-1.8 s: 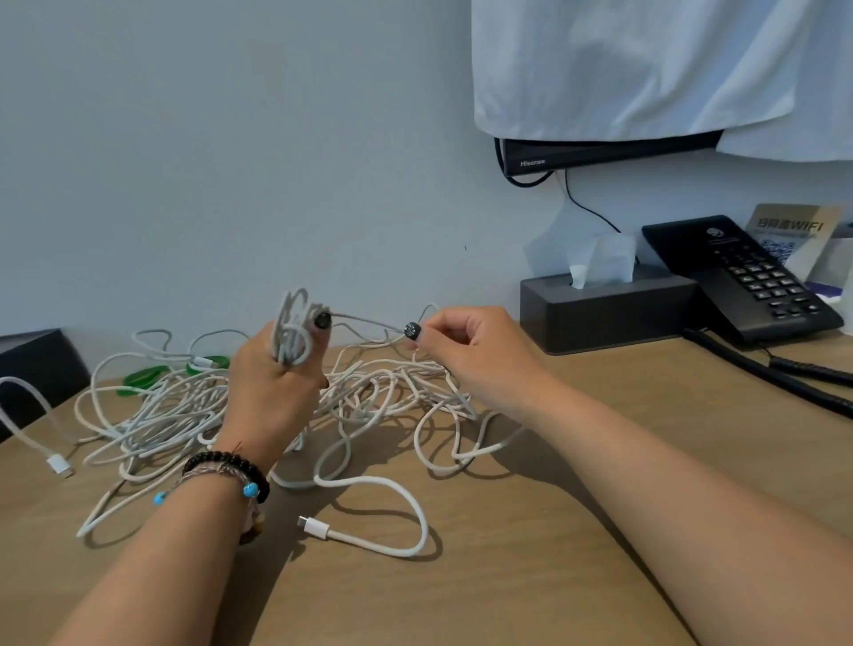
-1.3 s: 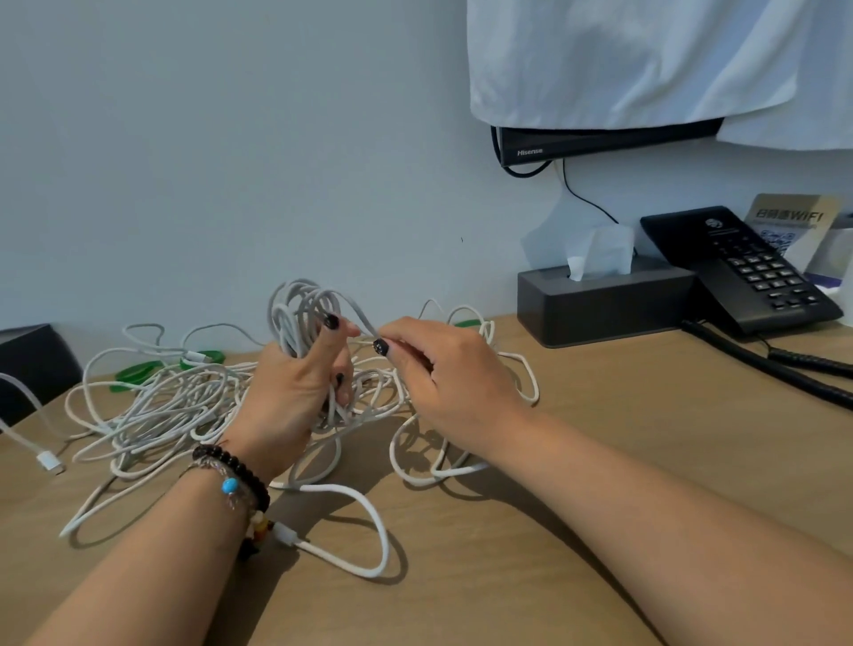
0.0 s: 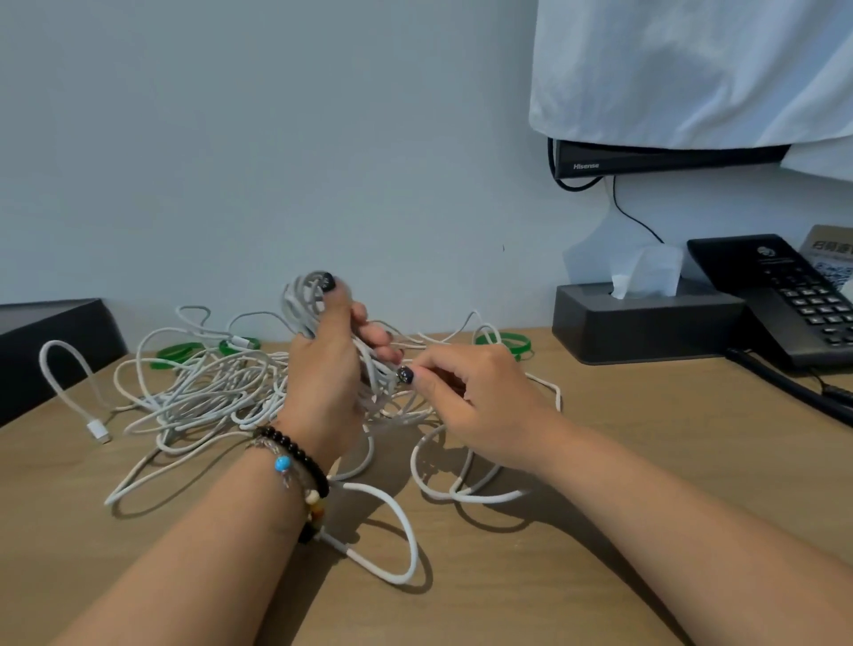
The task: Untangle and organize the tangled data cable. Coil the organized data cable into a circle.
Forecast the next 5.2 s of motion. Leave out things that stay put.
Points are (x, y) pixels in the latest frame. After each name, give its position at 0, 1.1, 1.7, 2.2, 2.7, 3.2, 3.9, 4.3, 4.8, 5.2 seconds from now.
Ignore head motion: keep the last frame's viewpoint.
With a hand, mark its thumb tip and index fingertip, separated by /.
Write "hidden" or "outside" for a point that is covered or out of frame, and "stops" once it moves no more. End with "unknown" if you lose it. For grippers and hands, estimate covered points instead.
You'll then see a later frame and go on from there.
white data cable: (320, 320) (384, 332) (401, 341) (409, 351) (428, 336) (471, 336) (509, 332) (551, 366) (594, 186) (570, 202)
left hand: (334, 275)/(363, 313) (434, 313)/(427, 375) (443, 395)/(421, 385) (421, 358)/(424, 373) (440, 370)/(362, 272) (465, 387)/(382, 249) (493, 380)/(384, 284) (568, 533)/(486, 337) (401, 428)/(379, 368) (322, 341)/(332, 321)
right hand: (409, 372)/(408, 391) (432, 352)/(422, 375) (457, 348)/(444, 346) (437, 335)/(449, 302) (404, 338)/(416, 369) (428, 333)/(415, 348) (505, 285)/(504, 300) (503, 356)/(518, 366) (578, 211)/(631, 191) (526, 239)/(581, 220)

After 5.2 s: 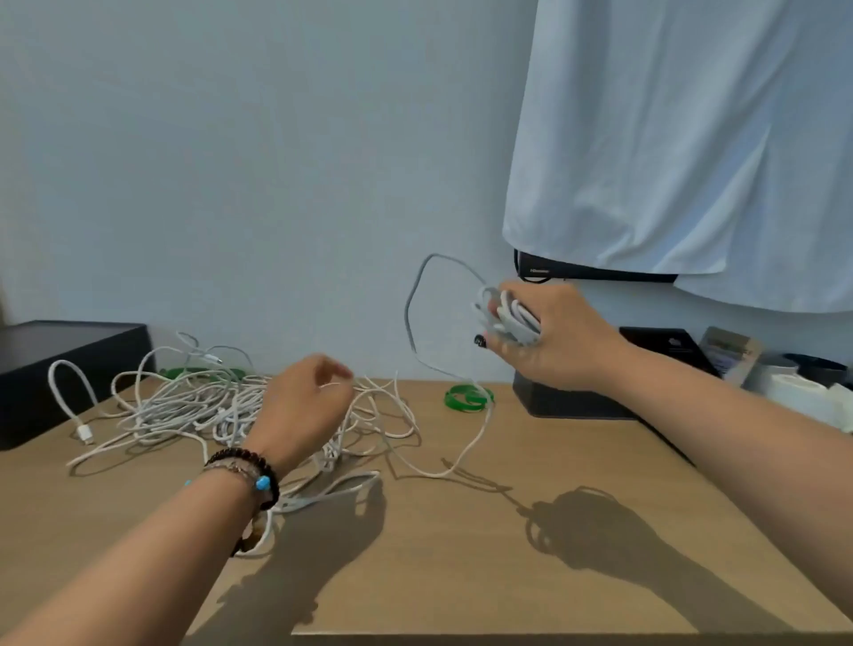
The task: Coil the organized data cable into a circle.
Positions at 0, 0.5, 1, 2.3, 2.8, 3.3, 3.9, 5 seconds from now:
white data cable: (507, 316) (502, 368) (466, 411) (478, 405) (524, 390) (498, 415) (458, 414) (481, 421)
left hand: (347, 379)/(354, 366) (413, 339)/(430, 365) (441, 409)/(446, 427) (436, 401)/(449, 422) (455, 421)/(458, 428) (440, 411)/(434, 422) (429, 406)/(427, 411) (440, 402)/(433, 436)
right hand: (482, 332)/(511, 327) (483, 333)/(484, 336) (442, 391)/(439, 388) (464, 375)/(449, 383) (520, 345)/(531, 367) (462, 390)/(473, 401) (436, 428)/(448, 428) (445, 403)/(418, 400)

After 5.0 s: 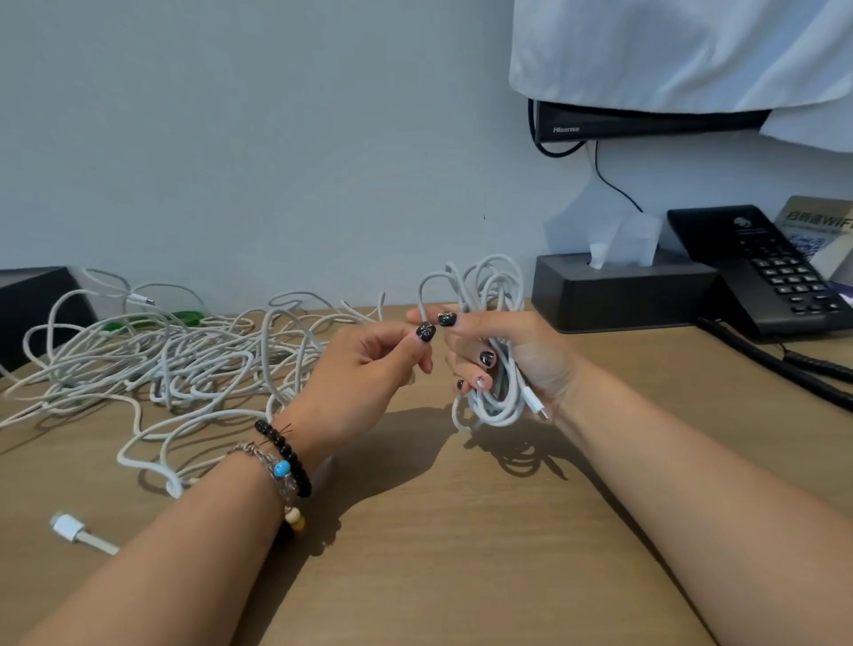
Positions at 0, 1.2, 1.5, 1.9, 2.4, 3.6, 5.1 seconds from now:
white data cable: (496, 346) (505, 316) (537, 299) (542, 339) (479, 361) (538, 304) (573, 290)
left hand: (434, 325)/(428, 373) (431, 351)/(434, 387) (430, 344)/(442, 382) (417, 345)/(426, 368) (430, 361)/(433, 382) (401, 316)/(397, 359) (430, 331)/(418, 355)
right hand: (440, 325)/(403, 325) (459, 294)/(456, 293) (502, 255)/(515, 271) (480, 323)/(489, 339) (452, 395)/(452, 383) (491, 279)/(509, 280) (535, 246)/(558, 269)

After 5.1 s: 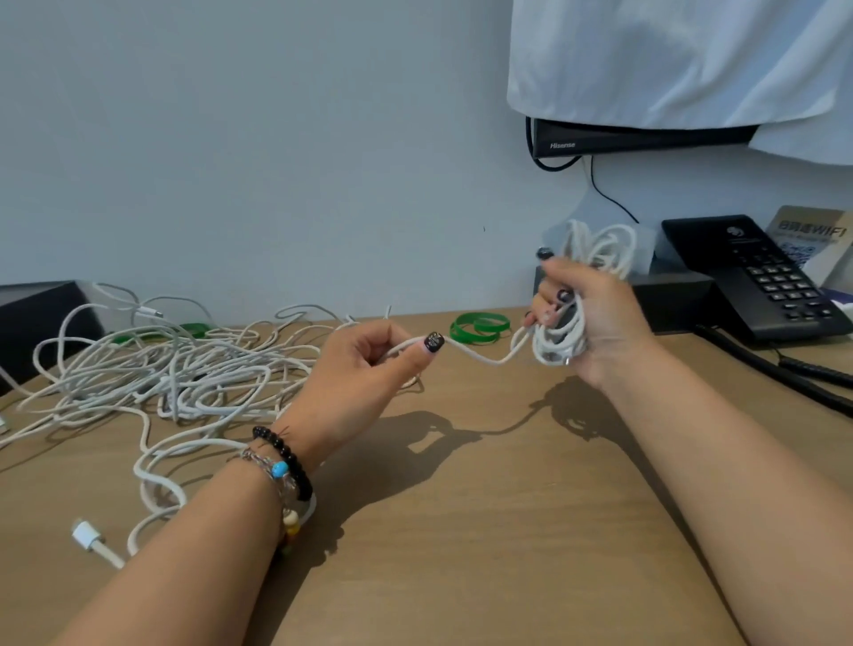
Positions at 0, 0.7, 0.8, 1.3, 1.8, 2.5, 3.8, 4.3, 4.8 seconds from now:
white data cable: (573, 300) (468, 345) (479, 314) (532, 295) (487, 363) (558, 303) (518, 328) (484, 382) (571, 308)
left hand: (436, 340)/(424, 364) (419, 341)/(418, 355) (423, 343)/(426, 358) (408, 321)/(419, 343) (431, 336)/(435, 372) (418, 345)/(423, 374) (389, 335)/(399, 355) (413, 345)/(418, 367) (396, 327)/(400, 352)
right hand: (536, 257)/(559, 280) (450, 373)/(458, 358) (467, 340)/(479, 324) (488, 311)/(491, 299) (444, 360)/(413, 339) (534, 267)/(547, 265) (479, 333)/(484, 324) (433, 378)/(436, 379) (552, 264)/(564, 273)

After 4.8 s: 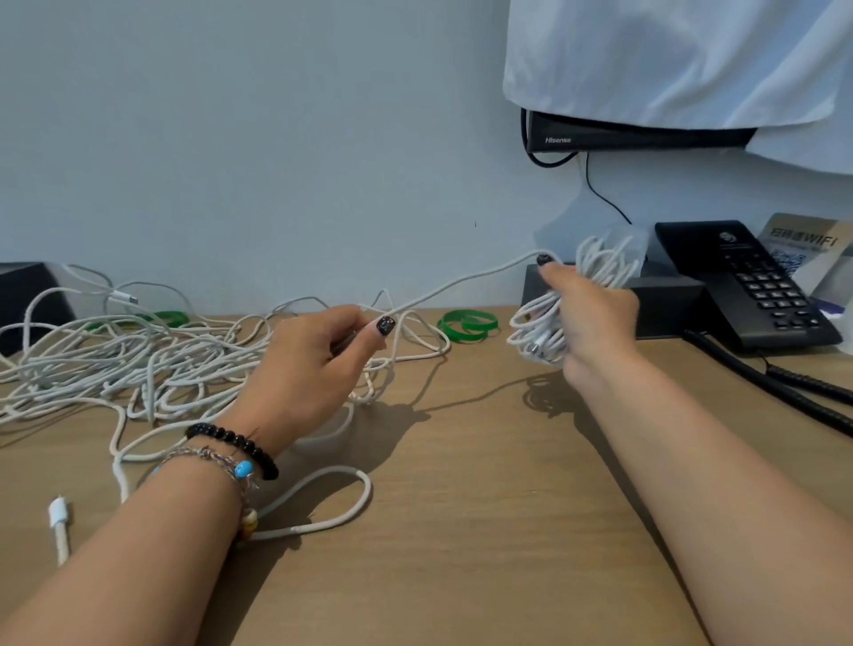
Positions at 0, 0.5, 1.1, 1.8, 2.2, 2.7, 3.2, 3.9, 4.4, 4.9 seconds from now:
white data cable: (560, 309) (496, 351) (465, 374) (438, 366) (468, 336) (446, 350) (480, 338) (525, 328) (438, 355) (516, 302)
left hand: (378, 323)/(381, 349) (416, 380)/(404, 421) (331, 283)/(376, 290) (312, 267)/(342, 321) (332, 293)/(364, 327) (352, 299)/(362, 335) (435, 355)/(420, 419) (395, 340)/(392, 361) (398, 356)/(409, 367) (391, 335)/(404, 355)
right hand: (542, 263)/(554, 273) (457, 307)/(408, 295) (421, 372)/(409, 352) (412, 397)/(396, 372) (434, 348)/(450, 326) (414, 379)/(422, 376) (447, 314)/(422, 320) (481, 301)/(454, 287) (402, 388)/(398, 372) (481, 312)/(494, 312)

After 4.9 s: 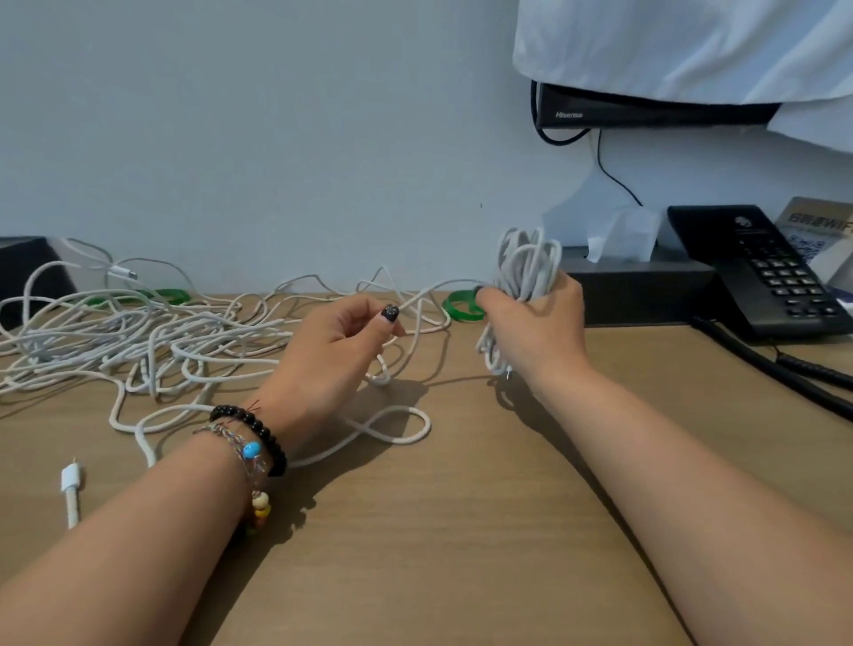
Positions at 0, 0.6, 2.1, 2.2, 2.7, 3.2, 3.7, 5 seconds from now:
white data cable: (520, 282) (489, 338) (486, 328) (484, 328) (559, 289) (509, 346) (456, 364) (474, 311)
left hand: (390, 314)/(403, 334) (394, 345)/(398, 368) (430, 332)/(425, 375) (427, 331)/(422, 376) (412, 315)/(393, 370) (394, 286)/(380, 334) (422, 297)/(407, 348) (391, 327)/(395, 363)
right hand: (484, 292)/(496, 292) (440, 328)/(447, 342) (451, 311)/(418, 315) (449, 312)/(419, 309) (537, 244)/(534, 253) (465, 340)/(447, 346) (400, 371)/(401, 381) (417, 310)/(422, 306)

